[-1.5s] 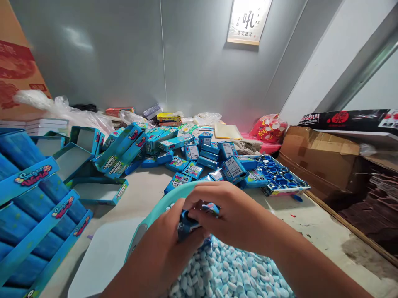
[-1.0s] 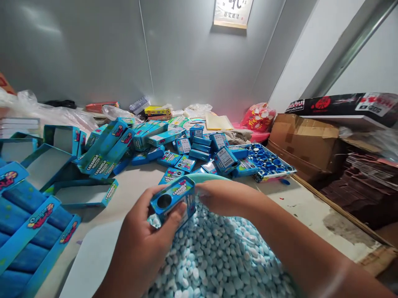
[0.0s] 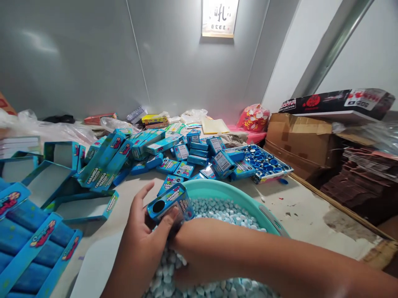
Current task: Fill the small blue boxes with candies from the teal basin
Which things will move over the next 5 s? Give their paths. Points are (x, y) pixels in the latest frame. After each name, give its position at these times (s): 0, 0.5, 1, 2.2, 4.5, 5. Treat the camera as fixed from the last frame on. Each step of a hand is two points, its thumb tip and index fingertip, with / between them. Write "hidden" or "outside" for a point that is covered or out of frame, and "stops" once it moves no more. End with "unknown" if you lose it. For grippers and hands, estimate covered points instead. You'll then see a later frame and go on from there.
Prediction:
small blue candy box: (170, 207) (177, 209) (197, 228) (193, 234) hidden (191, 224)
handful of pale blue candies: (176, 258) (189, 248) (201, 191) (184, 210) (194, 214) (190, 209)
left hand: (176, 203)/(156, 185) (187, 212)/(174, 193) (202, 234)/(201, 212) (200, 231)/(196, 205) unknown
right hand: (173, 288)/(169, 251) (180, 295)/(174, 273) (188, 169)/(191, 182) (177, 187)/(175, 200) (174, 225)/(177, 229) (161, 232)/(171, 216)

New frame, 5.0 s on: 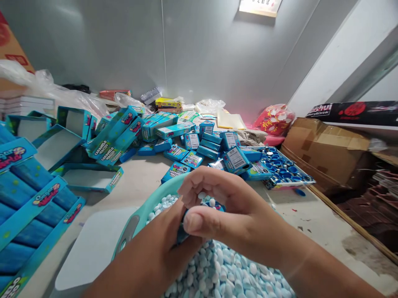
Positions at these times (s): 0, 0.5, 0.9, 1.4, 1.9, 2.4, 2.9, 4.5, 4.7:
small blue candy box: (198, 217) (197, 221) (203, 216) (193, 216) (190, 219) (199, 212) (186, 203) (180, 199) (181, 198)
handful of pale blue candies: (208, 202) (205, 214) (207, 210) (198, 209) hidden hidden hidden hidden hidden
left hand: (206, 221)/(212, 195) (206, 224)/(207, 208) (205, 226)/(203, 207) (202, 223)/(200, 207) (200, 221)/(200, 206) (201, 221)/(197, 198) (191, 203)/(181, 186) (190, 202)/(173, 182) (190, 196)/(175, 180)
right hand: (171, 225)/(181, 206) (202, 230)/(176, 200) (206, 182)/(211, 196) (197, 193)/(206, 210) (194, 202)/(188, 214) (216, 172)/(205, 173) (207, 205)/(198, 196) unknown

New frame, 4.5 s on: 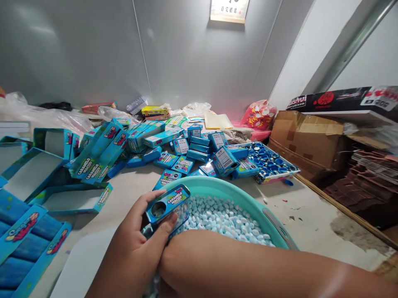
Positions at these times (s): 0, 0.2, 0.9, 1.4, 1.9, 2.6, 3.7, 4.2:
small blue candy box: (169, 210) (168, 209) (195, 234) (193, 241) (193, 243) (194, 238) (164, 224) (164, 214)
handful of pale blue candies: hidden hidden (208, 188) (194, 198) (183, 211) (185, 232) (171, 215) hidden
left hand: (177, 211)/(161, 192) (175, 206)/(162, 191) (197, 241)/(191, 211) (197, 245)/(198, 217) (199, 249)/(199, 208) (197, 248)/(198, 210) (178, 218)/(174, 202) (175, 208)/(167, 193)

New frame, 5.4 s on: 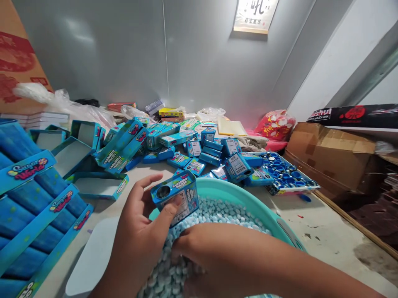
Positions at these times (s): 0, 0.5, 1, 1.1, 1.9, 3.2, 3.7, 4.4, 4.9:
small blue candy box: (176, 197) (185, 198) (189, 216) (190, 215) (180, 199) (100, 235) stops
small blue candy box: (178, 174) (178, 174) (178, 174) (178, 174) (178, 174) (173, 183) (185, 167) (194, 164) (159, 186)
left hand: (180, 191)/(162, 175) (190, 207)/(179, 187) (200, 215)/(196, 199) (200, 214)/(196, 198) (185, 201)/(171, 182) (32, 254)/(4, 244) (81, 272)/(66, 270) (204, 227)/(191, 194) (171, 198)/(147, 175)
right hand: (188, 293)/(181, 269) (184, 263)/(174, 240) (193, 217)/(178, 214) (191, 217)/(178, 208) (202, 193)/(190, 198) (160, 183)/(167, 177) (175, 170)/(177, 167) (190, 159)/(195, 156) (197, 280)/(203, 200)

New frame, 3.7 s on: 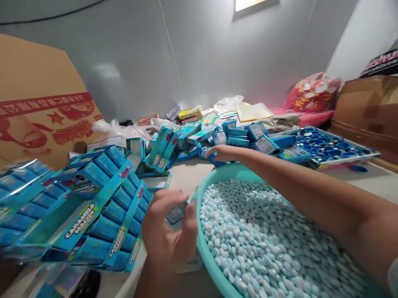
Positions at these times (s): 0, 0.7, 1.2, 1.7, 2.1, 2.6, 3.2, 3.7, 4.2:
small blue candy box: (215, 158) (223, 154) (203, 171) (217, 179) (219, 179) (218, 179) (224, 181) (237, 182) (235, 188)
handful of pale blue candies: hidden hidden hidden hidden hidden (239, 208) (246, 217) (272, 179) (238, 165)
left hand: (184, 205)/(183, 200) (244, 190)/(228, 171) (216, 173)/(196, 163) (230, 180)/(218, 172) (229, 182)/(222, 171) (229, 179)/(219, 169) (233, 184)/(226, 177) (249, 189)/(252, 176) (246, 194)/(246, 191)
right hand: (208, 161)/(208, 159) (219, 150)/(223, 146) (246, 221)/(239, 178) (243, 219)/(229, 182) (243, 226)/(225, 187) (242, 227)/(219, 193) (244, 238)/(232, 217) (252, 180)/(256, 174) (222, 156)/(232, 154)

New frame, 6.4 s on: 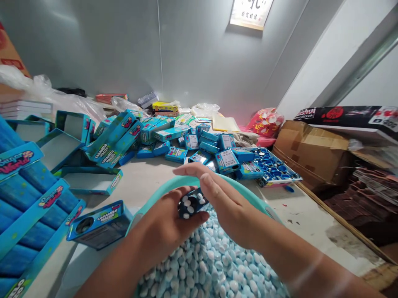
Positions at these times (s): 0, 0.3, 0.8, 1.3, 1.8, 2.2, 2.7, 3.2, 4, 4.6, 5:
handful of pale blue candies: hidden hidden hidden hidden hidden hidden hidden hidden (211, 181) (206, 187) (206, 185)
left hand: (208, 211)/(205, 196) (205, 204)/(204, 188) (203, 204)/(204, 191) (204, 204)/(204, 195) (203, 203)/(204, 195) (203, 204)/(203, 189) (198, 191)/(190, 180) (195, 189)/(186, 177) (204, 205)/(203, 189) (200, 200)/(197, 185) (202, 199)/(202, 180)
right hand: (195, 175)/(175, 179) (198, 190)/(197, 190) (200, 189)/(194, 195) (188, 189)/(188, 196) (195, 190)/(191, 195) (195, 182)/(191, 183) (215, 187)/(214, 190) (199, 244)/(204, 231) (193, 186)/(193, 188) (191, 196)/(186, 185) (194, 186)/(187, 172)

